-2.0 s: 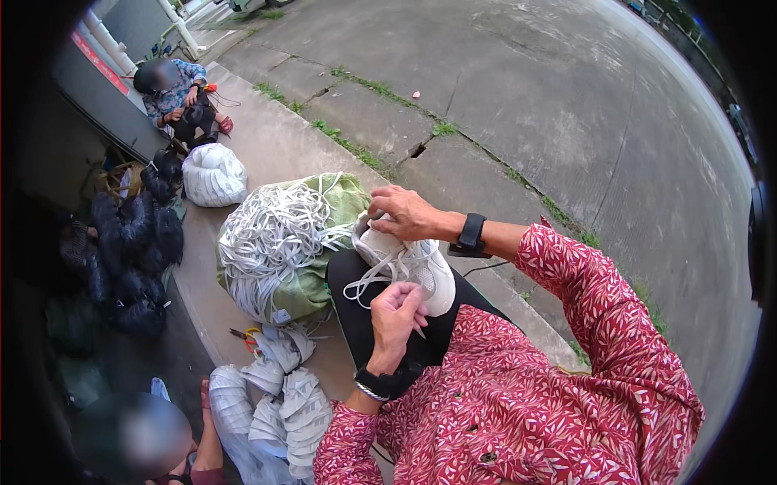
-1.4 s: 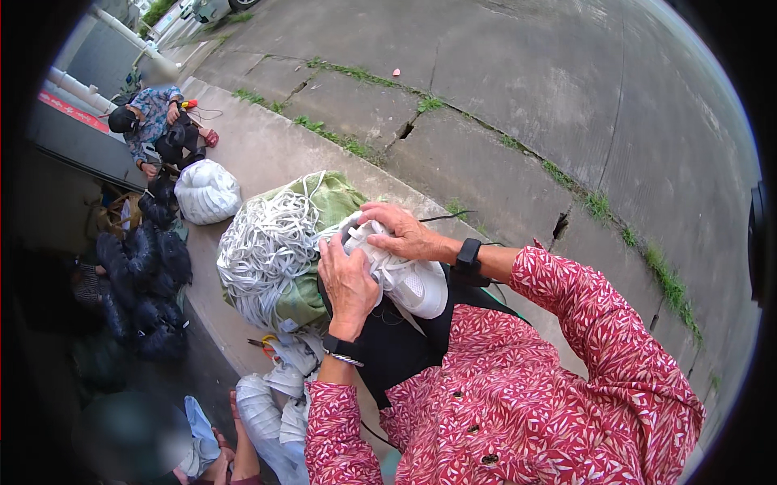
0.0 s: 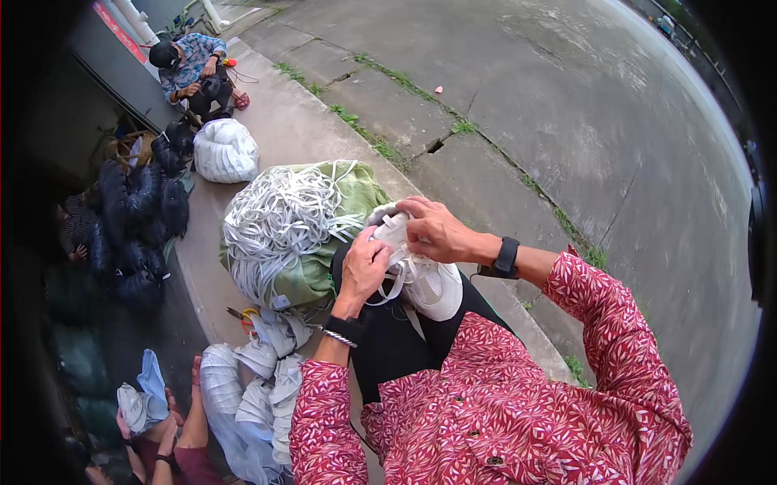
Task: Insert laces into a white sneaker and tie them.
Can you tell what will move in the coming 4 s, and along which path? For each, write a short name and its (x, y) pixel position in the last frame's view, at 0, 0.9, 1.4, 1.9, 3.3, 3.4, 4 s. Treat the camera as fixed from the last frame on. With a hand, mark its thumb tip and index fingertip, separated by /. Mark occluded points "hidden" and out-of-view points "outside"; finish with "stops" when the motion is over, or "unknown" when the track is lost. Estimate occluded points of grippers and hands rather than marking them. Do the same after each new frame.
white shoelace: (398, 269) (421, 240) (407, 257) (399, 253) (406, 256) (404, 256) (409, 249)
left hand: (385, 251)/(386, 247) (386, 261)/(380, 258) (383, 257)/(378, 259) (292, 303)/(283, 302) (388, 269)/(382, 264) (389, 268)/(383, 263) (387, 250)/(383, 248)
right hand: (416, 249)/(416, 241) (534, 125)/(533, 124) (418, 217)/(410, 211) (406, 225)/(405, 223) (426, 239)/(421, 233) (424, 241)/(420, 236) (430, 212)/(432, 204)

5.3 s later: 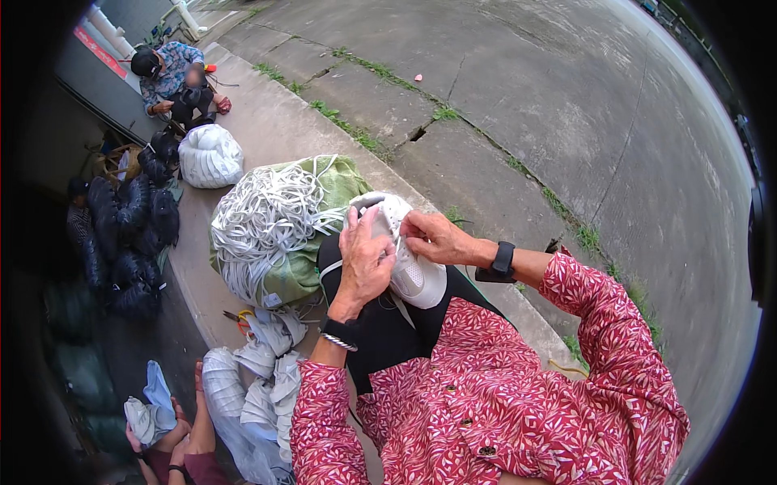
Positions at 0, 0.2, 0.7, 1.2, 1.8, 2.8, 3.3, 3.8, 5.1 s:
white shoelace: (398, 242) (394, 246) (389, 244) (385, 244) (389, 244) (390, 243) (393, 243) (388, 237) (376, 245)
left hand: (389, 253)/(386, 246) (386, 262)/(383, 255) (372, 250)/(366, 242) (359, 246)/(349, 236) (372, 241)/(365, 238) (375, 238)/(366, 241) (372, 242)/(367, 239) (334, 266)/(331, 272) (276, 313)/(274, 303)
right hand: (411, 239)/(408, 231) (407, 245)/(401, 235) (409, 238)/(403, 231) (404, 235)/(397, 226) (400, 230)/(401, 223) (400, 222)/(406, 216) (411, 223)/(422, 218) (475, 194)/(463, 180) (400, 219)/(394, 210)

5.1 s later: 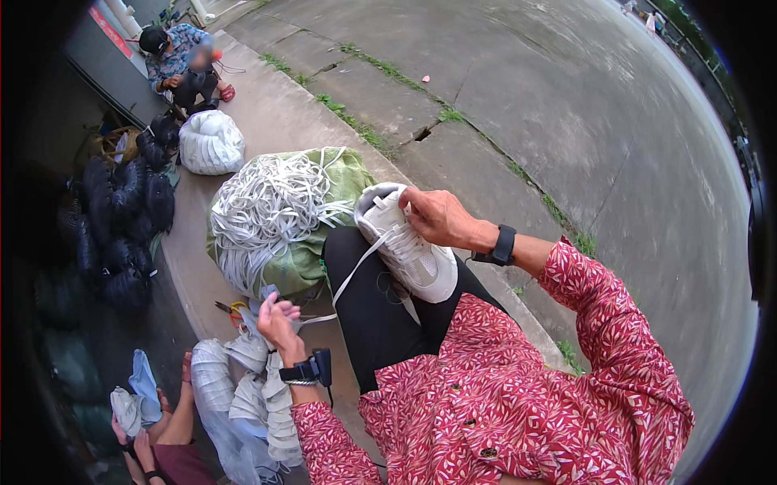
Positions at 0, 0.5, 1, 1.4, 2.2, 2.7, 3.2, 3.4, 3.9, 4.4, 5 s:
white sneaker: (407, 244) (409, 249) (405, 254) (403, 260) (402, 253) (408, 252) (411, 243) stops
white shoelace: (385, 239) (386, 246) (383, 250) (367, 256) (367, 247) (377, 249) (398, 229) (412, 236) (405, 230) (388, 230) (396, 224)
left hand: (275, 305)/(274, 294) (374, 246)/(373, 253) (372, 248)/(369, 258) (366, 251)/(360, 259) (359, 251)/(357, 241) (369, 246)/(364, 239) (387, 224)/(387, 221) (409, 231)/(413, 233) (403, 229)/(398, 230) (328, 233)/(325, 235) (302, 250)/(303, 251)
right hand: (413, 214)/(409, 205) (392, 219)/(389, 217) (386, 234)/(383, 232) (376, 247)/(370, 238) (370, 243)/(373, 241) (380, 238)/(377, 233) (410, 214)/(409, 203) (417, 212)/(402, 196) (420, 216)/(416, 210) (412, 219)/(413, 215) (426, 145)/(422, 165)

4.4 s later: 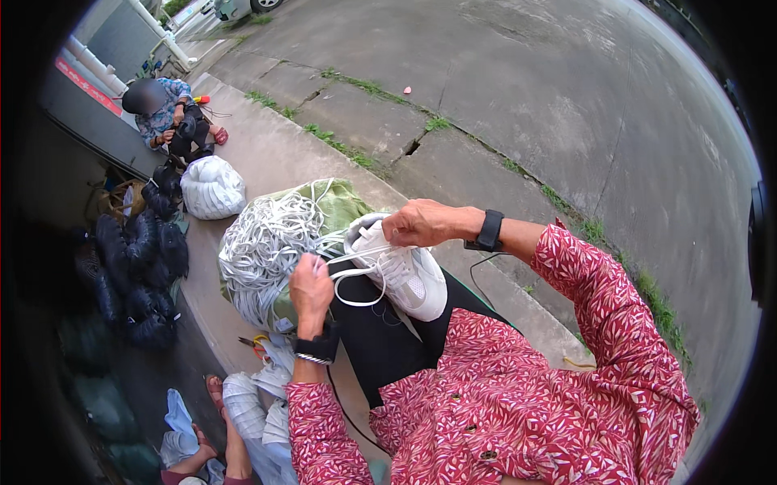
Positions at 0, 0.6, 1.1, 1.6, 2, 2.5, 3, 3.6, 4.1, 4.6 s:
left hand: (321, 269)/(319, 271) (297, 288)/(298, 289) (266, 302)/(271, 303) (366, 300)/(362, 286) (347, 281)/(347, 272) (312, 302)/(316, 312) (325, 289)/(326, 292) (348, 276)/(348, 276) (350, 274)/(349, 269) (352, 274)/(353, 269)
right hand: (393, 245)/(394, 241) (387, 175)/(387, 195) (370, 214)/(372, 230) (406, 154)/(399, 166) (467, 111)/(459, 116) (455, 123)/(448, 129) (397, 249)/(391, 246) (392, 248)/(392, 244) (397, 250)/(396, 243) (410, 244)/(406, 238)

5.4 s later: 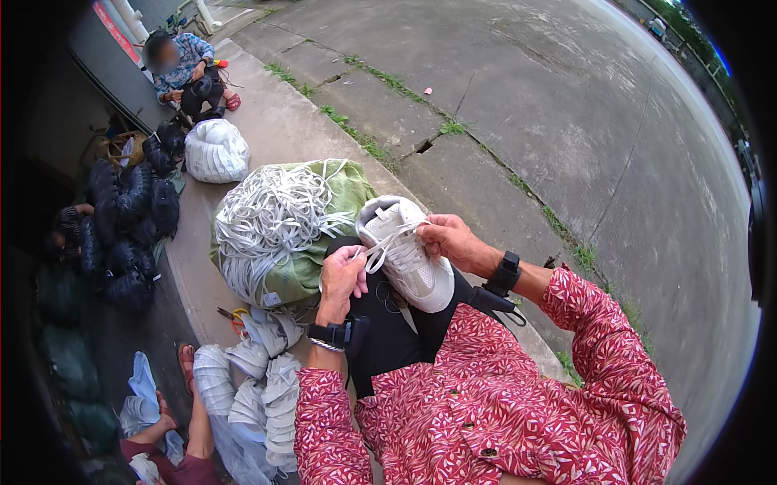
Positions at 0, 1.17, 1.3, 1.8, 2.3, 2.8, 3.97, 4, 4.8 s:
white shoelace: (391, 242) (398, 236) (406, 232) (408, 232) (405, 236) (399, 237) (398, 248) (397, 246) (385, 248)
left hand: (363, 253)/(366, 252) (366, 241)/(363, 230) (366, 240)/(364, 231) (341, 237)/(341, 227) (372, 255)/(376, 261) (367, 251)/(366, 256) (364, 253)/(363, 235) (364, 255)/(364, 235) (356, 258)/(354, 250)
right hand: (417, 230)/(420, 236) (506, 128)/(501, 143) (581, 90)/(576, 94) (583, 139)/(572, 138) (564, 170)/(561, 174) (521, 193)/(517, 196) (411, 228)/(412, 222) (410, 226)/(410, 218) (404, 232)/(396, 221)

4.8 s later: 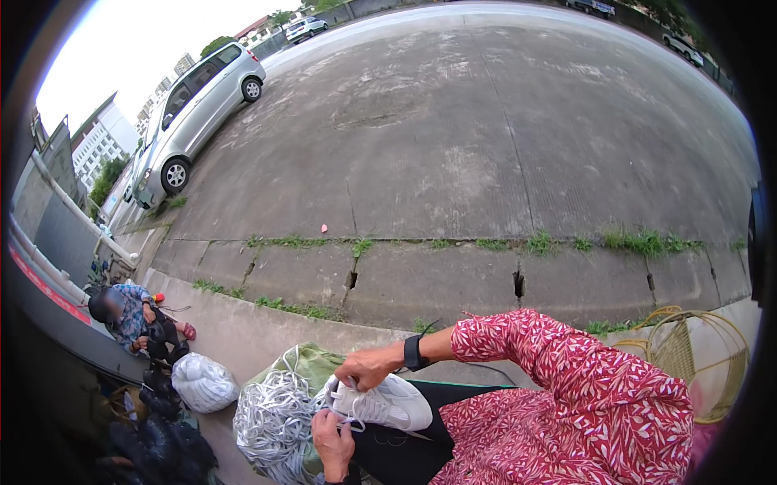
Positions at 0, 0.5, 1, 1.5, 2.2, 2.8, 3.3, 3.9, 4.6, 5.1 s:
white sneaker: (378, 403) (377, 404) (383, 402) (375, 403) (362, 402) (376, 397) (377, 398) (377, 398) (381, 403) (383, 401)
white shoelace: (359, 406) (358, 404) (368, 398) (364, 395) (340, 429) (354, 398) (347, 396) (359, 399) (363, 412) (357, 412)
left hand: (347, 425)/(340, 421) (347, 415)/(341, 414) (370, 398)/(367, 405) (350, 393)/(348, 392) (309, 438)/(311, 439) (295, 456)/(299, 456) (310, 436)/(308, 431) (347, 416)/(355, 419) (346, 410)/(347, 413) (344, 413)/(334, 408)
right hand: (362, 388)/(351, 384) (358, 391)/(348, 388) (360, 392)/(349, 387) (365, 386)/(355, 381) (349, 425)/(348, 423) (332, 372)/(341, 379) (341, 290)/(340, 299) (346, 331)/(347, 333) (348, 404)/(345, 401) (348, 404)/(346, 403)

